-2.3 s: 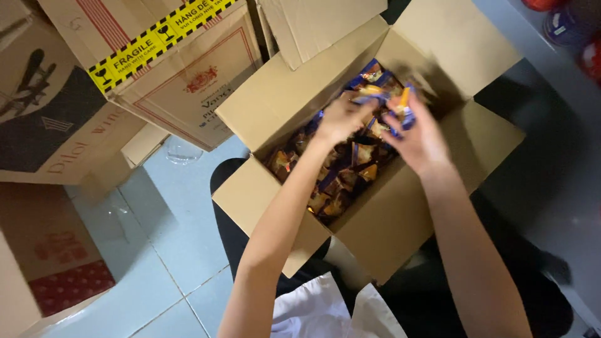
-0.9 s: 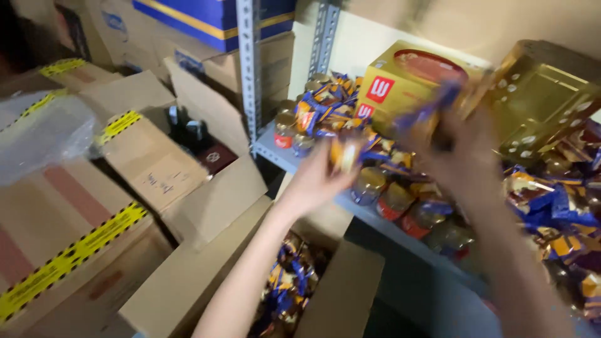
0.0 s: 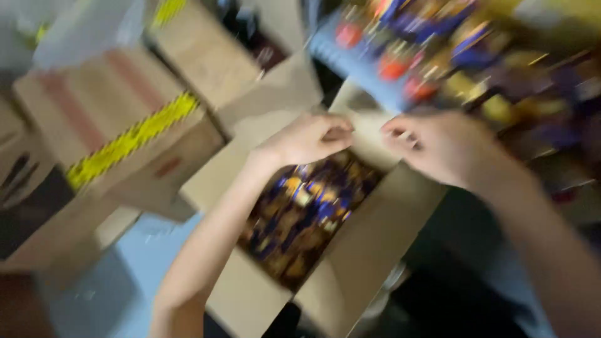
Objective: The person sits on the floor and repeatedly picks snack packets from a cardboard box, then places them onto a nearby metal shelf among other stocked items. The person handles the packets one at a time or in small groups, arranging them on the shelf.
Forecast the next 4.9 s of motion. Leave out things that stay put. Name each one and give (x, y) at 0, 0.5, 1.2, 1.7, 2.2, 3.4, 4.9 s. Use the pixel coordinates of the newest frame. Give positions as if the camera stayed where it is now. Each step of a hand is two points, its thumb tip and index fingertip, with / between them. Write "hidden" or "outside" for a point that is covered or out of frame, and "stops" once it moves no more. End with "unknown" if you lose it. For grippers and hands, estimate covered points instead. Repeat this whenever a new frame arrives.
blue and orange snack packets: hidden hidden (345, 183) (337, 171) (367, 156) (409, 157) hidden
blue and orange snack packets: hidden hidden hidden (298, 174) (328, 185) (341, 152) hidden
left hand: (351, 143)/(348, 136) (295, 215)/(292, 188) (319, 193)/(331, 180) (316, 180)/(317, 179) (330, 167)/(338, 177) (365, 169)/(358, 162) (337, 117)/(336, 103)
right hand: (390, 143)/(386, 133) (322, 200)/(334, 184) (340, 184)/(345, 172) (327, 178)/(342, 170) (368, 141)/(375, 151) (411, 146)/(430, 127) unknown

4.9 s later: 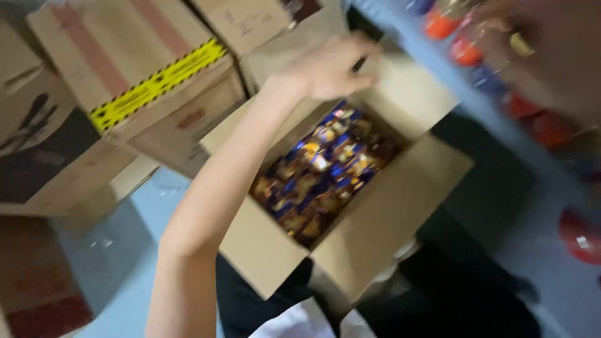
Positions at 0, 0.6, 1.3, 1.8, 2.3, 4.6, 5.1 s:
left hand: (377, 79)/(376, 64) (294, 172)/(301, 163) (344, 166)/(333, 151) (284, 199)/(286, 196) (284, 205)/(294, 181) outside outside

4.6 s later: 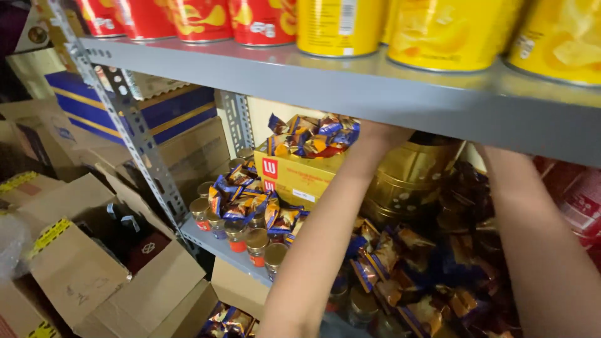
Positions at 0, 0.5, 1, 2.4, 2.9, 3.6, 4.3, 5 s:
blue and orange snack packets: hidden hidden hidden outside outside outside (302, 266) (315, 120)
left hand: (431, 102)/(427, 80) (387, 119)/(388, 119) outside outside outside outside (189, 318)/(205, 304) (311, 91)/(313, 87)

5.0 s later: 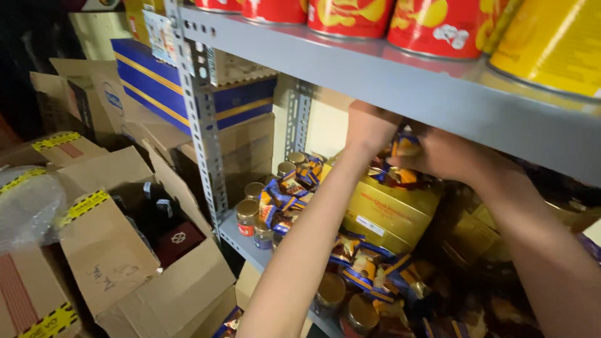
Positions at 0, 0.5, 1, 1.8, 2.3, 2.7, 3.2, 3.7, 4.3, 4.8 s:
blue and orange snack packets: (404, 150) (416, 172) (416, 172) hidden hidden hidden hidden hidden hidden hidden
blue and orange snack packets: hidden hidden hidden hidden outside outside hidden hidden (289, 144) (323, 157)
left hand: (400, 114)/(402, 110) (421, 137)/(404, 110) (304, 207)/(309, 191) outside outside outside outside outside outside/(229, 333) (214, 332)/(227, 326)
right hand: (391, 160)/(400, 117) (436, 152)/(432, 127) (498, 183)/(480, 178) outside outside outside outside outside (290, 150)/(295, 130) (316, 147)/(331, 139)

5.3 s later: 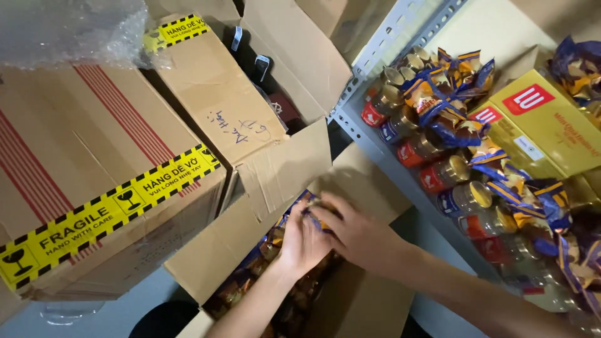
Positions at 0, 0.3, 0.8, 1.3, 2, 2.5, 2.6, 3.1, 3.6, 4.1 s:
blue and orange snack packets: (315, 214) (416, 119) (462, 79) hidden hidden hidden hidden hidden hidden hidden
blue and orange snack packets: hidden hidden hidden hidden (312, 236) (328, 230) (332, 229) (357, 220) (478, 96) (484, 91)
blue and orange snack packets: hidden hidden hidden hidden hidden hidden hidden (314, 200) (313, 195) (338, 215)
left hand: (307, 201)/(332, 204) (309, 195)/(342, 200) (311, 197)/(329, 199) (306, 199)/(314, 201) (287, 229)/(294, 216) (299, 211)/(299, 201) (309, 218)/(309, 204) (317, 194)/(316, 194) (317, 193)/(316, 185) (344, 207)/(332, 205)
right hand: (330, 237)/(311, 209) (401, 130)/(397, 138) (476, 93)/(456, 69) (352, 239)/(343, 229) (309, 249)/(320, 227) (298, 245)/(299, 224) (296, 248)/(301, 224) (340, 220)/(357, 209) (466, 125)/(466, 92) (354, 234)/(356, 203)

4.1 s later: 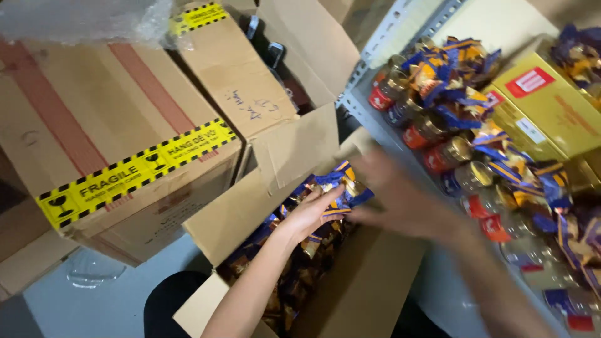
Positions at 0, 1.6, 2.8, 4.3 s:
blue and orange snack packets: hidden hidden (346, 212) (394, 235)
left hand: (347, 181)/(336, 184) (330, 186)/(337, 190) (302, 226)/(300, 224) (334, 207)/(327, 195)
right hand: (356, 203)/(358, 175) (496, 203)/(496, 178) (343, 211)/(343, 203) (390, 233)/(402, 222)

